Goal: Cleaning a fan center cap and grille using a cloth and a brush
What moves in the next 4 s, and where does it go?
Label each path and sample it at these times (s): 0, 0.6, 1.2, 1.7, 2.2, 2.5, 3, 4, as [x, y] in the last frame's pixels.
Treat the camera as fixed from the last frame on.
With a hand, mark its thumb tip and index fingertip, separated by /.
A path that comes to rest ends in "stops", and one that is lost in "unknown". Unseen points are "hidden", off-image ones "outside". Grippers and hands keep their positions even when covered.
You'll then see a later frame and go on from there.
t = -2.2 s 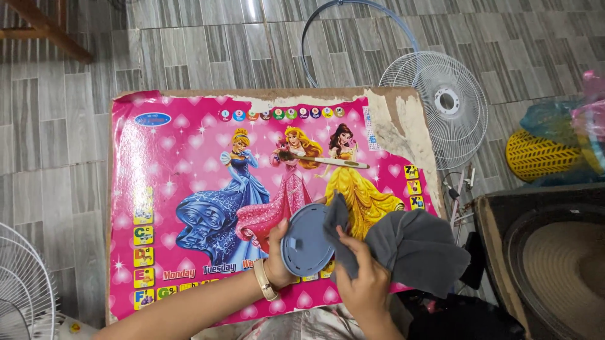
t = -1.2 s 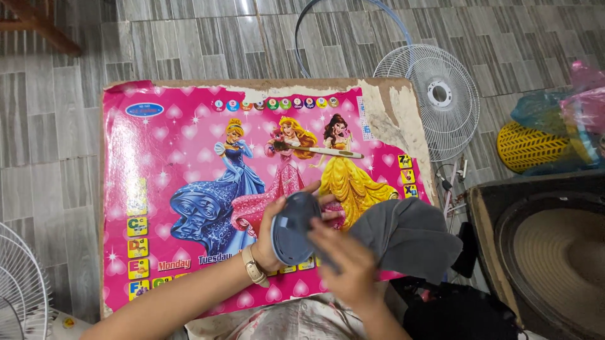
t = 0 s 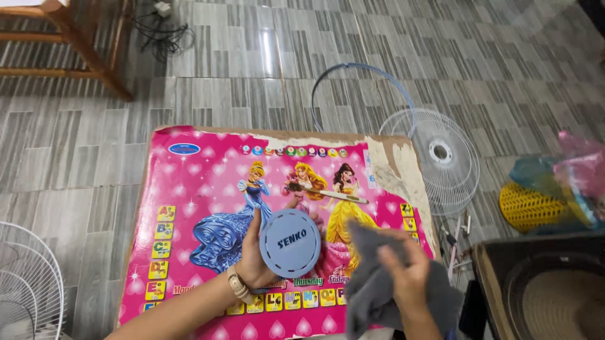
round blue fan center cap: [290, 244] [288, 240] [288, 238] [297, 232] [305, 249] [308, 246] [306, 254] [313, 246]
gray cloth: [392, 283] [347, 258] [347, 241] [374, 240] [384, 246] stops
left hand: [256, 208]/[299, 199] [251, 222]/[286, 224] [262, 219]/[293, 218] [270, 214]/[299, 218] [317, 263]/[320, 245] [285, 245]/[312, 242] [291, 244]/[302, 263] [297, 239]/[310, 226]
right hand: [375, 255]/[381, 234] [275, 279]/[261, 254] [288, 255]/[293, 212] [306, 239]/[291, 232] [314, 233]/[319, 231] [306, 245]/[308, 218] [316, 230]/[315, 228] [309, 259]/[309, 225]

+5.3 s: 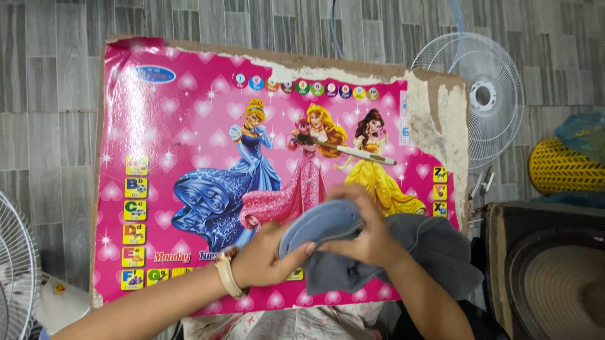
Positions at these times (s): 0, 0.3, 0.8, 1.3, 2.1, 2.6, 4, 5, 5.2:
left hand: [307, 246]/[313, 231] [307, 252]/[306, 249] [299, 229]/[300, 237] [297, 230]/[302, 192] [306, 240]/[309, 202] [311, 251]/[315, 222] [313, 257]/[315, 222] [322, 300]/[318, 226] [316, 306]/[318, 229]
right hand: [322, 246]/[334, 194] [340, 217]/[329, 208] [325, 222]/[321, 208] [325, 237]/[332, 189] [346, 200]/[351, 189] [335, 213]/[330, 209] [343, 211]/[326, 199] [322, 252]/[321, 172] [313, 262]/[326, 171]

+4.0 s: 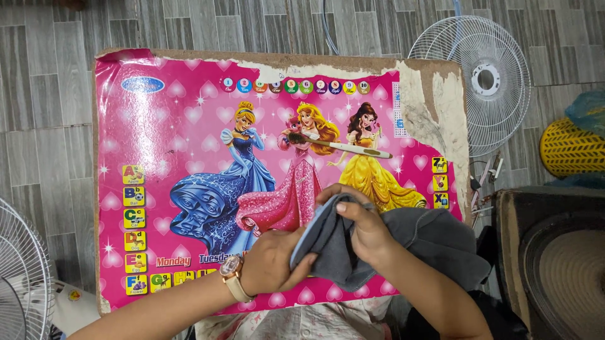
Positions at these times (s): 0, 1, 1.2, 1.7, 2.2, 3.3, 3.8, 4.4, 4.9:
round blue fan center cap: [320, 229] [315, 230] [313, 231] [306, 230] [296, 224] [267, 222] [279, 213] [285, 228] [287, 228]
gray cloth: [402, 243] [403, 245] [402, 247] [399, 246] [397, 246] [367, 248] [379, 224] [393, 240] [391, 246]
left hand: [311, 257]/[311, 222] [323, 299]/[314, 226] [316, 306]/[315, 229] [306, 280]/[302, 214] [278, 211]/[298, 196] [223, 244]/[279, 184] [250, 200]/[299, 192] [266, 230]/[308, 189] [273, 220]/[314, 192]
right hand: [339, 209]/[322, 198] [316, 252]/[314, 171] [308, 262]/[318, 170] [292, 271]/[310, 177] [301, 251]/[302, 175] [329, 196]/[333, 191] [397, 159]/[385, 159] [312, 217]/[313, 218] [300, 240]/[299, 239]

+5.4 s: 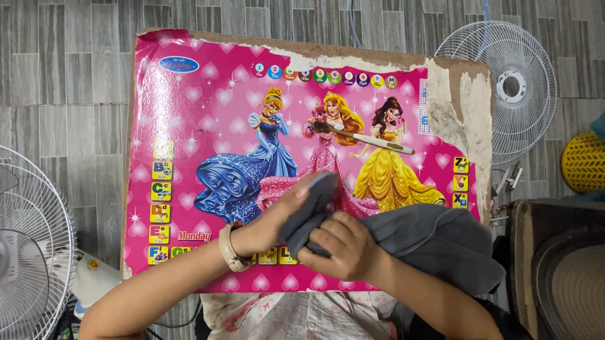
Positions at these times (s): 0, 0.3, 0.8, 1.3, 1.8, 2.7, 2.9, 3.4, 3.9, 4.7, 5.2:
round blue fan center cap: [310, 206] [292, 188] [308, 205] [301, 207] [306, 207] [304, 203] [302, 206] [302, 216] [296, 206] [332, 236] [328, 214]
gray cloth: [411, 244] [423, 245] [419, 244] [421, 242] [415, 241] [429, 235] [411, 232] [432, 237] [412, 211] [425, 208] [428, 240]
left hand: [301, 190]/[329, 180] [256, 178]/[300, 157] [294, 227]/[315, 166] [284, 234]/[309, 165] [295, 231]/[315, 172] [270, 188]/[308, 176] [260, 176]/[324, 178] [261, 189]/[312, 193] [246, 184]/[308, 180] [326, 284]/[348, 194] [327, 271]/[344, 188]
right hand: [307, 244]/[299, 245] [344, 246]/[337, 225] [311, 242]/[315, 236] [310, 240]/[315, 236] [309, 242]/[314, 243] [362, 190]/[360, 196] [459, 175]/[404, 199] [342, 246]/[351, 233] [445, 191]/[444, 183] [383, 163]/[382, 155] [358, 194]/[354, 183]

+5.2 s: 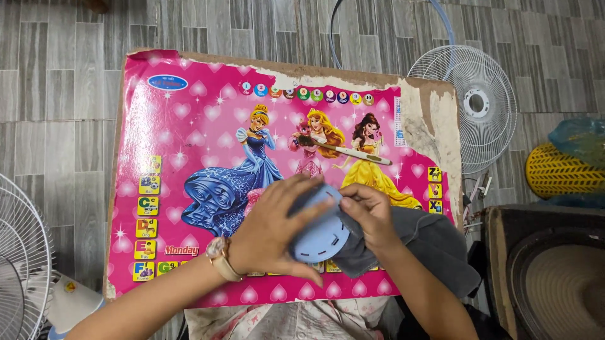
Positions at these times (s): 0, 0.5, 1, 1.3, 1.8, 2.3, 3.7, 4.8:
round blue fan center cap: [317, 224] [292, 212] [297, 214] [298, 217] [301, 220] [296, 220] [283, 209] [291, 217]
gray cloth: [411, 246] [408, 242] [407, 239] [406, 241] [410, 239] [405, 243] [404, 244] [417, 233]
left hand: [319, 279]/[332, 198] [237, 186]/[298, 177] [267, 189]/[309, 178] [282, 200]/[316, 177] [278, 193]/[319, 185] [278, 197]/[317, 183] [254, 198]/[301, 177] [266, 193]/[300, 192]
right hand: [344, 205]/[340, 195] [333, 200]/[337, 188] [318, 209]/[317, 196] [299, 252]/[293, 241] [334, 213]/[336, 203] [308, 232]/[307, 223] [310, 244]/[306, 235] [329, 216]/[329, 211]

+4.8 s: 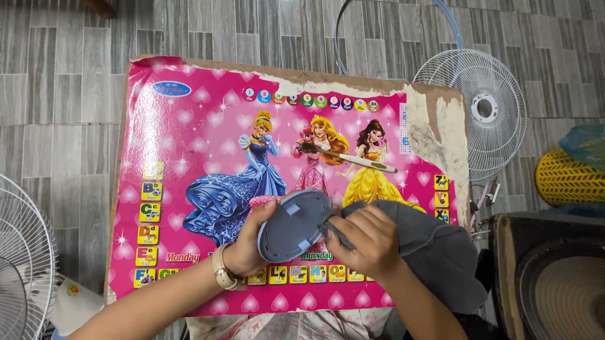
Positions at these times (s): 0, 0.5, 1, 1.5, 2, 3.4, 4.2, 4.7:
round blue fan center cap: [294, 226] [288, 216] [314, 233] [287, 213] [304, 236] [309, 241] [307, 252] [309, 257]
gray cloth: [421, 247] [406, 257] [413, 253] stops
left hand: [269, 201]/[304, 201] [255, 192]/[307, 187] [317, 274]/[326, 204] [264, 195]/[305, 183] [292, 198]/[324, 206] [310, 233]/[335, 216] [308, 209]/[339, 234] [317, 221]/[340, 228]
right hand: [332, 227]/[332, 222] [299, 286]/[296, 276] [324, 262]/[331, 249] [322, 229]/[320, 226] [334, 227]/[331, 216] [344, 237]/[344, 224] [329, 275]/[329, 257] [327, 241]/[324, 239]

